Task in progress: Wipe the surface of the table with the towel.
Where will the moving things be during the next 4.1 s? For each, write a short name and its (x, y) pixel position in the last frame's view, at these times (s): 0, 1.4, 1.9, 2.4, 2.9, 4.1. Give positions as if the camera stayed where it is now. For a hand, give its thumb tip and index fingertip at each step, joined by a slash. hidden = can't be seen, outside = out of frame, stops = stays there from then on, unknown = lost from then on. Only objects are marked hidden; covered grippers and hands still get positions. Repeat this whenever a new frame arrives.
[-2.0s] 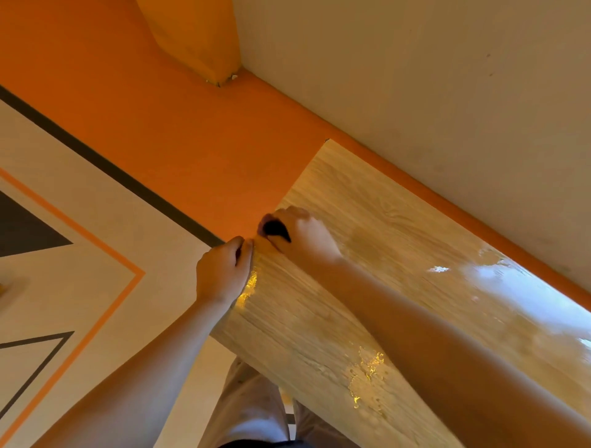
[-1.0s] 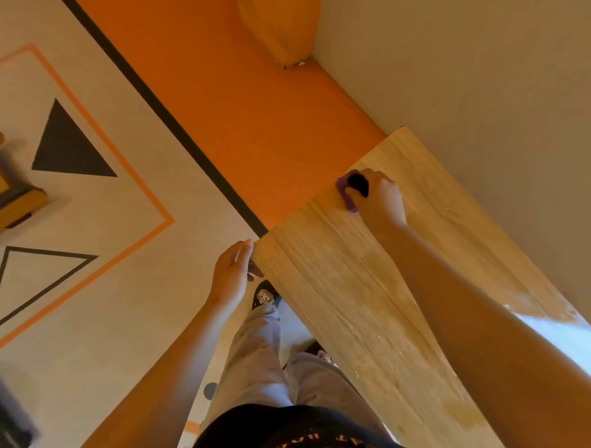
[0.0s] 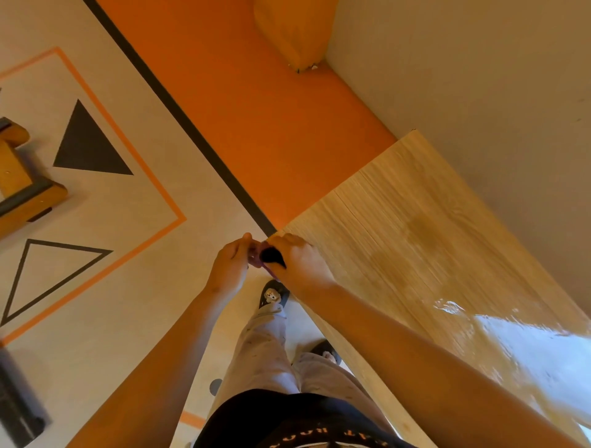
purple and black towel: (266, 256) (339, 266) (324, 295) (386, 219) (409, 204) (447, 198)
left hand: (245, 235)/(264, 256) (285, 217)/(283, 238) (322, 201)/(312, 206) (322, 201)/(313, 209) (321, 201)/(312, 211) (328, 203)/(317, 216)
right hand: (267, 259)/(264, 246) (336, 268)/(331, 265) (327, 303)/(325, 287) (386, 221)/(386, 211) (410, 206)/(406, 200) (445, 200)/(445, 190)

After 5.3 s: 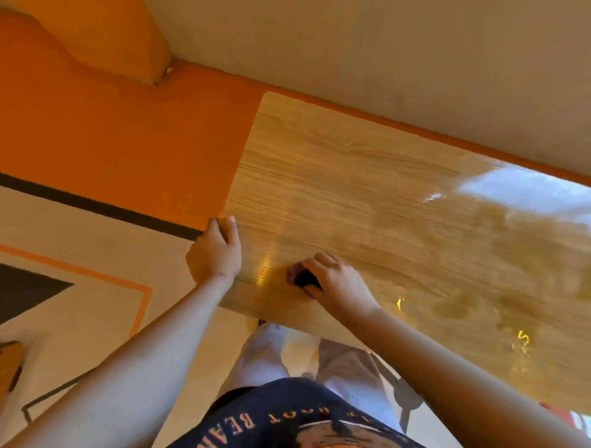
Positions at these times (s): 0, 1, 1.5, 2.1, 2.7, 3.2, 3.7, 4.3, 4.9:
purple and black towel: (301, 276) (382, 327) (311, 291) (304, 275) (322, 271) (419, 274) (407, 223) (375, 181) (364, 143)
right hand: (308, 288)/(302, 269) (376, 328)/(383, 326) (309, 290)/(318, 286) (303, 274)/(314, 268) (321, 273)/(328, 262) (419, 271)/(425, 274) (406, 222)/(413, 223) (373, 179)/(384, 176) (365, 143)/(376, 133)

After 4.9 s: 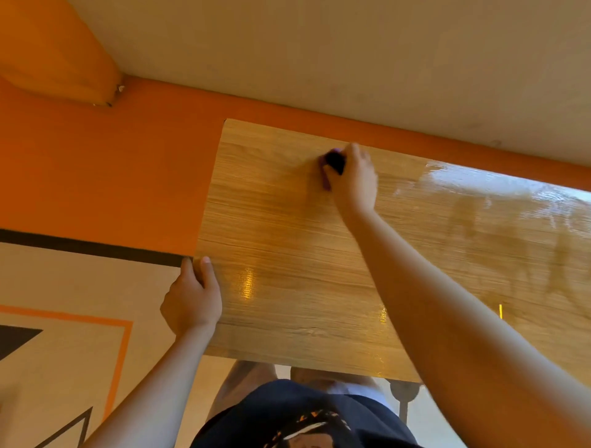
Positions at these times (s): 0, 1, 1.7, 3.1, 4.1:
purple and black towel: (332, 164) (419, 154) (436, 166) (420, 341) (408, 357)
left hand: (200, 259)/(201, 275) (200, 258)/(201, 275) (248, 270)/(234, 250) (370, 295)/(362, 275) (369, 296)/(361, 274)
right hand: (333, 165)/(343, 154) (418, 154)/(429, 149) (440, 169)/(445, 154) (427, 354)/(419, 338) (402, 358)/(415, 355)

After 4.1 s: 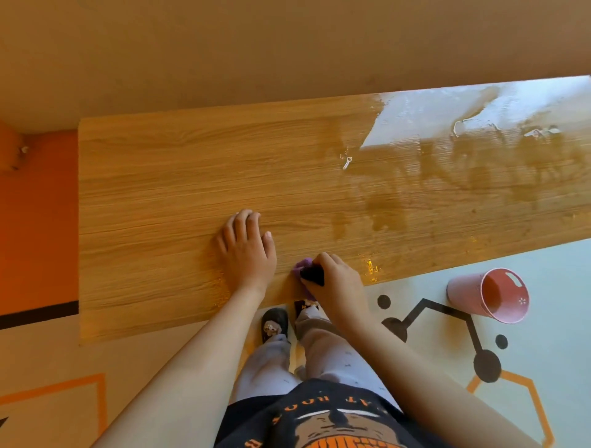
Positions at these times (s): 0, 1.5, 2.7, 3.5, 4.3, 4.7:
purple and black towel: (309, 272) (339, 235) (340, 210) (324, 181) (303, 150) (399, 122)
left hand: (264, 234)/(254, 219) (266, 236)/(254, 220) (265, 235)/(254, 221) (272, 169)/(268, 158) stops
right hand: (304, 274)/(316, 269) (334, 238)/(343, 237) (337, 213)/(345, 211) (320, 185)/(328, 181) (301, 149)/(308, 146) (394, 120)/(402, 123)

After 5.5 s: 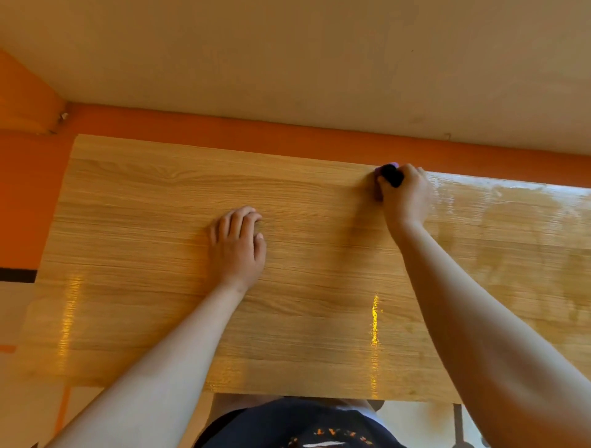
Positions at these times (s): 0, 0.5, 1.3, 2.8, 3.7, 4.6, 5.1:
purple and black towel: (388, 176) (372, 165) (371, 247) (413, 234) (413, 305) (411, 391) (406, 400)
left hand: (257, 235)/(257, 220) (256, 235)/(256, 220) (257, 236)/(256, 220) (339, 246)/(331, 227) stops
right hand: (385, 175)/(393, 177) (368, 165)/(377, 164) (368, 246)/(376, 247) (411, 242)/(410, 228) (413, 315)/(414, 299) (406, 402)/(409, 386) (398, 410)/(406, 398)

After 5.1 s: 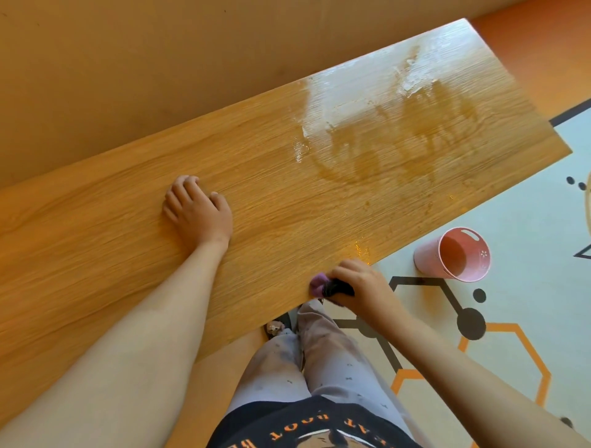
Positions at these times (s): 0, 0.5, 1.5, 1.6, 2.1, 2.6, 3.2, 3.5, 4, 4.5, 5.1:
purple and black towel: (330, 286) (313, 290) (409, 211) (420, 203) (352, 207) (320, 200) (347, 169) (328, 148) (300, 155) (360, 102) (359, 83)
right hand: (329, 299)/(328, 285) (307, 294)/(316, 290) (402, 210)/(408, 210) (415, 202)/(420, 205) (347, 211)/(353, 207) (318, 206)/(325, 199) (345, 175)/(352, 171) (326, 151)/(331, 148) (298, 159)/(305, 154) (357, 103)/(364, 102) (353, 84)/(359, 83)

